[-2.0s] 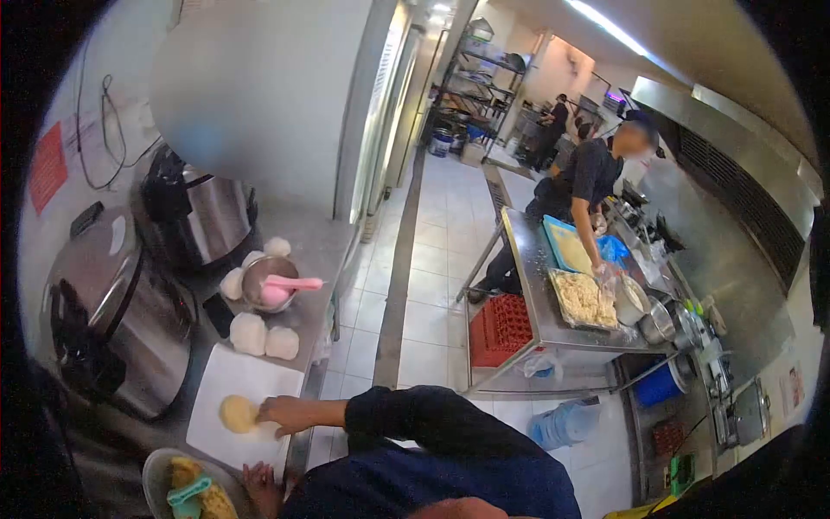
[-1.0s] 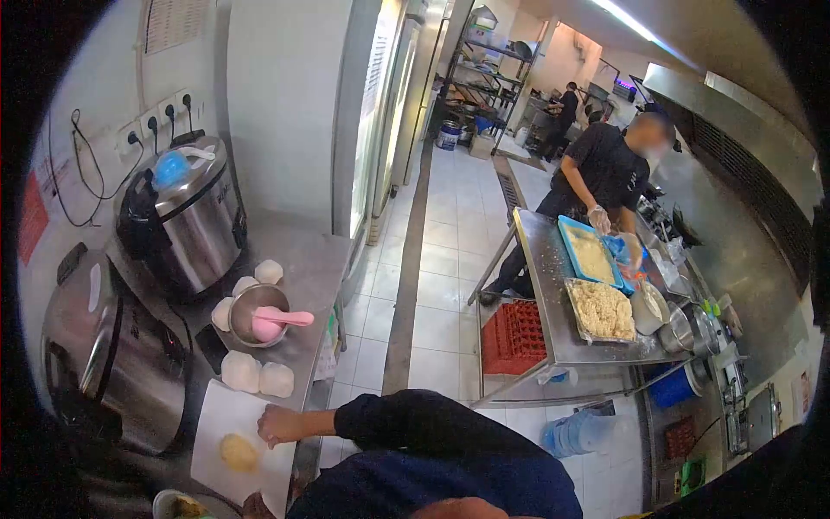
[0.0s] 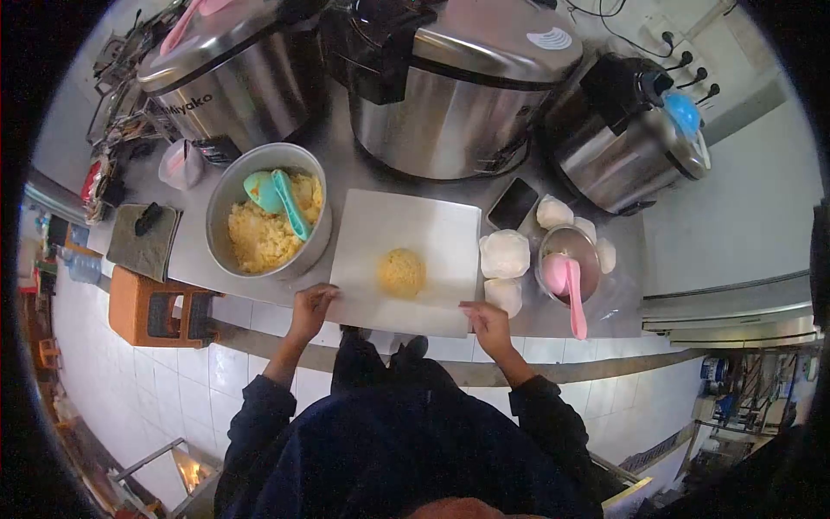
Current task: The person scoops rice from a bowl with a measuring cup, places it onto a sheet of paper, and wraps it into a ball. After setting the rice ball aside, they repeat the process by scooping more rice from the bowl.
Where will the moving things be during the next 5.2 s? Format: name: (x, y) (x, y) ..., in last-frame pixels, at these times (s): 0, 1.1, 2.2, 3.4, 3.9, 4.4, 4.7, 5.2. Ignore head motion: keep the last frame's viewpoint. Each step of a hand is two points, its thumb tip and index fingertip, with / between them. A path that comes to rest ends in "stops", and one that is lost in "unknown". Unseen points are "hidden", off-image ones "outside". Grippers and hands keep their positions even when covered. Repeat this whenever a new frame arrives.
rice ball with white paper wrapper: (403, 272) (402, 256) (405, 258) (402, 272) (402, 275) (409, 273) stops
left hand: (332, 293)/(337, 292) (411, 326)/(409, 285) (415, 326)/(412, 285) (415, 323)/(411, 284) (404, 298)/(402, 265) (407, 295)/(414, 267) (406, 301)/(420, 273) (405, 300)/(421, 276)
right hand: (469, 313)/(464, 307) (428, 236)/(425, 221) (423, 237)/(425, 221) (412, 281)/(406, 270) (410, 291)/(410, 278) (424, 269)/(425, 250) (435, 276)/(435, 257) (430, 265)/(428, 252)

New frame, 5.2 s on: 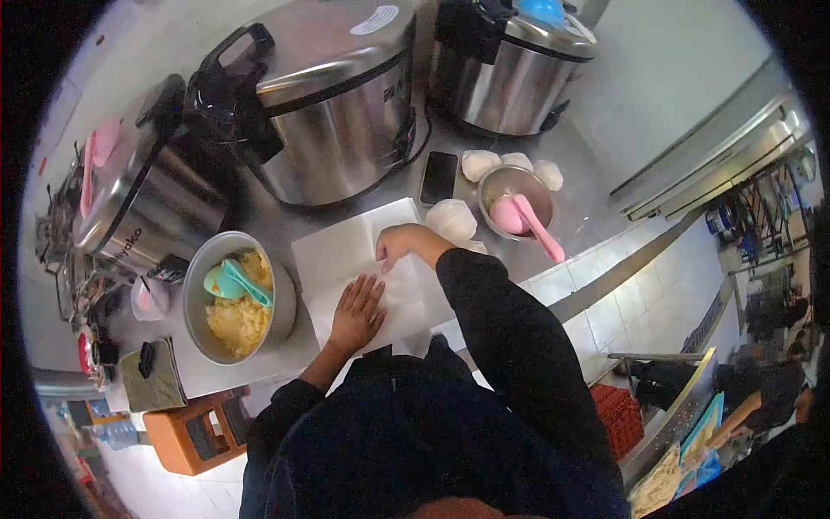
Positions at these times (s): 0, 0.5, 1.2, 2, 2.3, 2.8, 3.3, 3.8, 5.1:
rice ball with white paper wrapper: (377, 284) (379, 284) (386, 291) (368, 292) (367, 292) (366, 294) (369, 292) (370, 291) (366, 271)
left hand: (382, 312)/(382, 283) (384, 314)/(386, 288) (380, 314)/(384, 288) (343, 287)/(336, 266) (336, 292)/(331, 285) (337, 332)/(341, 305) (336, 322)/(342, 311) (343, 301)/(332, 288) (340, 273)/(343, 269)
right hand: (389, 270)/(383, 259) (397, 277)/(383, 260) (416, 306)/(403, 291) (399, 284)/(400, 272) (396, 287)/(399, 271) (396, 286)/(397, 271) (396, 287)/(398, 272) (394, 281)/(396, 265) (394, 254)/(380, 237)

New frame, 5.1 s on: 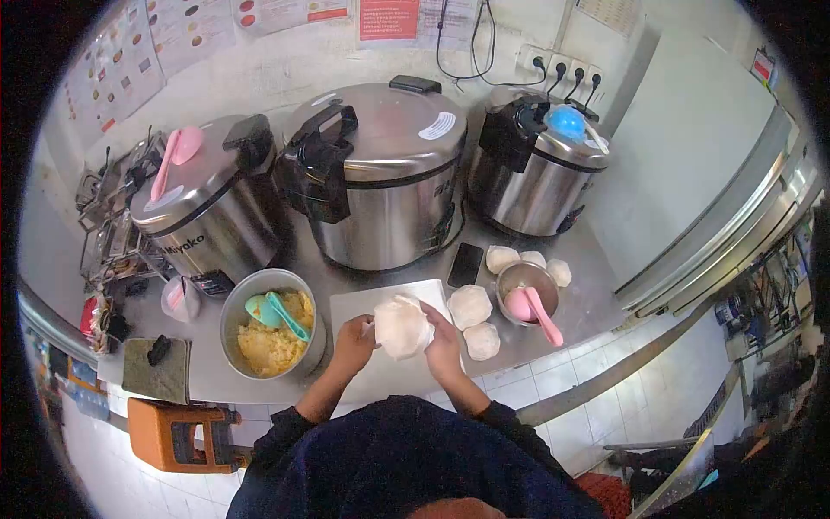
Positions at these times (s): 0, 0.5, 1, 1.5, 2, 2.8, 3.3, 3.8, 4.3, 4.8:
rice ball with white paper wrapper: (401, 327) (417, 315) (428, 322) (452, 340) (456, 340) (423, 336) (555, 254) (558, 264) stops
left hand: (377, 326)/(379, 324) (379, 304)/(374, 297) (412, 293)/(430, 302) (441, 310)/(457, 324) (455, 341)/(459, 315) (393, 319)/(417, 332) (340, 340)/(357, 332) (322, 367)/(333, 359) (325, 377)/(335, 369) (244, 389)/(249, 382)
right hand: (428, 316)/(418, 302) (444, 302)/(422, 297) (455, 320)/(456, 311) (481, 339)/(467, 327) (482, 332)/(469, 321) (438, 316)/(432, 307) (569, 242)/(558, 243) (568, 249)/(566, 251) (567, 249)/(565, 251) (557, 213)/(554, 203)

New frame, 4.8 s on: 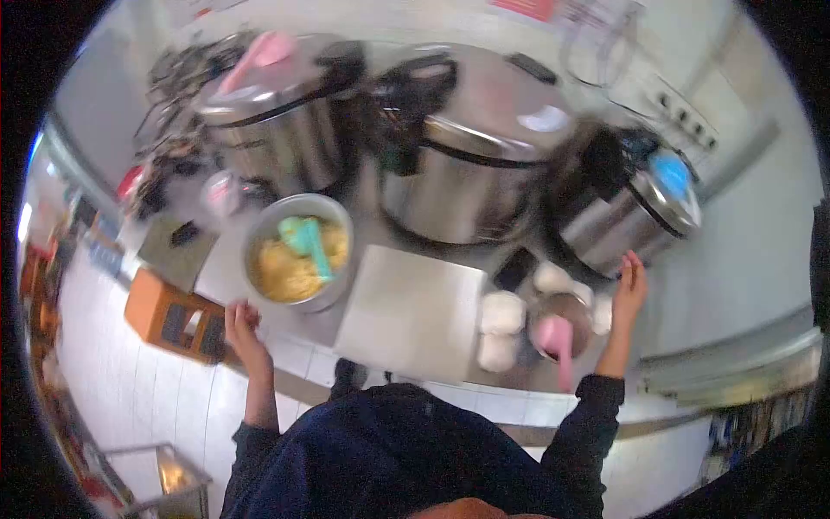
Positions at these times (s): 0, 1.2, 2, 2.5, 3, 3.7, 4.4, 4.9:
teal measuring scoop: (303, 239) (253, 262) (260, 254) (277, 252) (278, 256) (302, 244) (309, 222) (282, 228)
left hand: (239, 307)/(248, 302) (247, 246)/(250, 239) (248, 244)/(250, 236) (250, 246)/(253, 238) (247, 244)/(250, 238) (256, 261)/(256, 252) (260, 258)/(258, 241) (256, 266)/(252, 247)
right hand: (628, 264)/(629, 251) (274, 267)/(262, 249) (275, 259)/(267, 243) (301, 268)/(286, 241) (300, 261)/(298, 240) (319, 264)/(326, 235) (316, 255)/(338, 219) (297, 254)/(310, 214)

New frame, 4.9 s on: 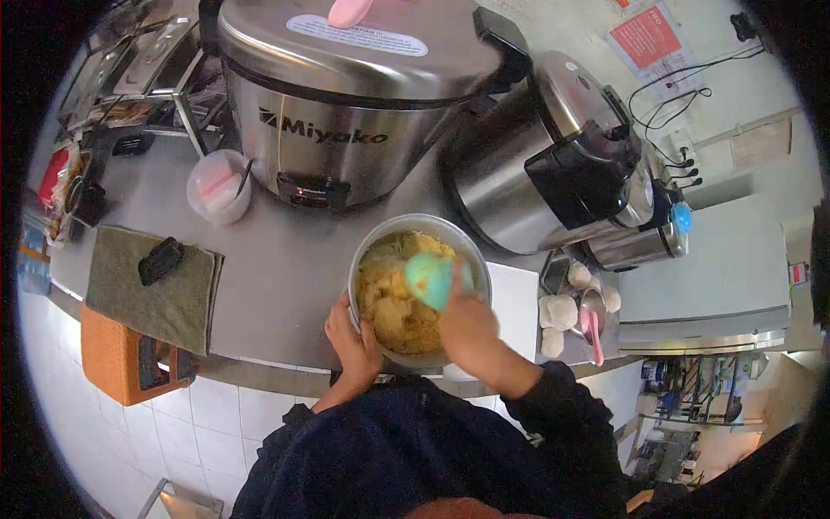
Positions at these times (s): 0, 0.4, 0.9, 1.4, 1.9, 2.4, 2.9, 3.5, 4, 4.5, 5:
metal bowl of yellow rice: (420, 289) (424, 285) (414, 289) (417, 291) (412, 294) (414, 295) (411, 295) (408, 295) (410, 298) stops
teal measuring scoop: (431, 279) (429, 254) (401, 307) (403, 253) (398, 323) (399, 324) (414, 299) (412, 292) (370, 293) (414, 334) (404, 323)
left hand: (364, 322)/(346, 294) (380, 335)/(358, 307) (363, 333)/(345, 307) (362, 327)/(347, 301) (357, 323)/(341, 299) (358, 323)/(344, 298) (355, 323)/(341, 297) (356, 326)/(341, 297) (356, 324)/(341, 295) (352, 326)/(338, 298) (364, 351)/(338, 333)
right hand: (453, 310)/(465, 258) (442, 287)/(460, 246) (427, 337)/(403, 295) (424, 265)/(427, 230) (430, 343)/(405, 303) (423, 334)/(408, 300) (440, 298)/(428, 263) (439, 294)/(435, 261) (374, 287)/(367, 265) (451, 354)/(430, 313) (429, 333)/(419, 295)

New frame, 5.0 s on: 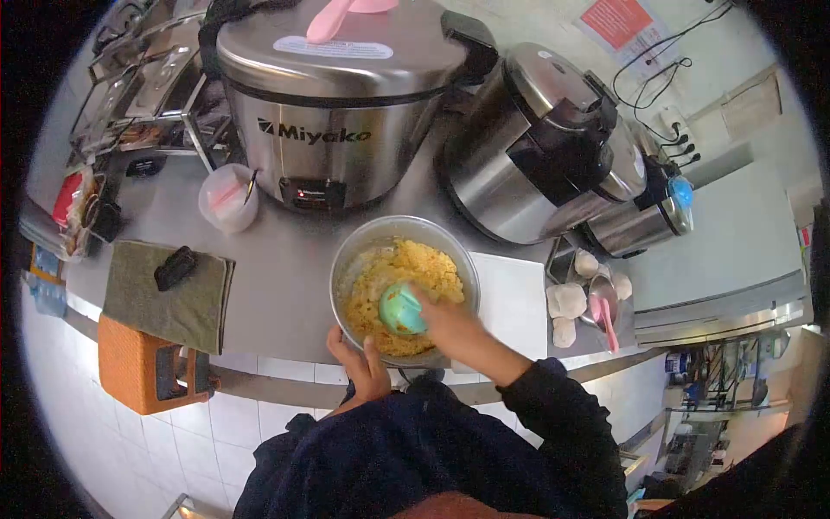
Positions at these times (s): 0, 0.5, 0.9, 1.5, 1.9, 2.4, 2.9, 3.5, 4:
teal measuring scoop: (403, 309) (468, 258) (426, 269) (356, 305) (402, 328) (391, 327) (408, 318) (431, 270) (363, 287)
left hand: (366, 339)/(340, 322) (338, 255)/(339, 240) (330, 309)/(322, 286) (336, 310)/(326, 287) (335, 309)/(325, 285) (336, 311)/(328, 286) (336, 312)/(326, 288) (357, 341)/(332, 311) (359, 344)/(334, 311)
right hand: (428, 318)/(416, 281) (499, 301)/(507, 260) (446, 307)/(463, 259) (377, 311)/(357, 281) (450, 355)/(412, 317) (422, 338)/(400, 302) (437, 327)/(420, 286) (445, 299)/(467, 259) (391, 298)/(380, 266)

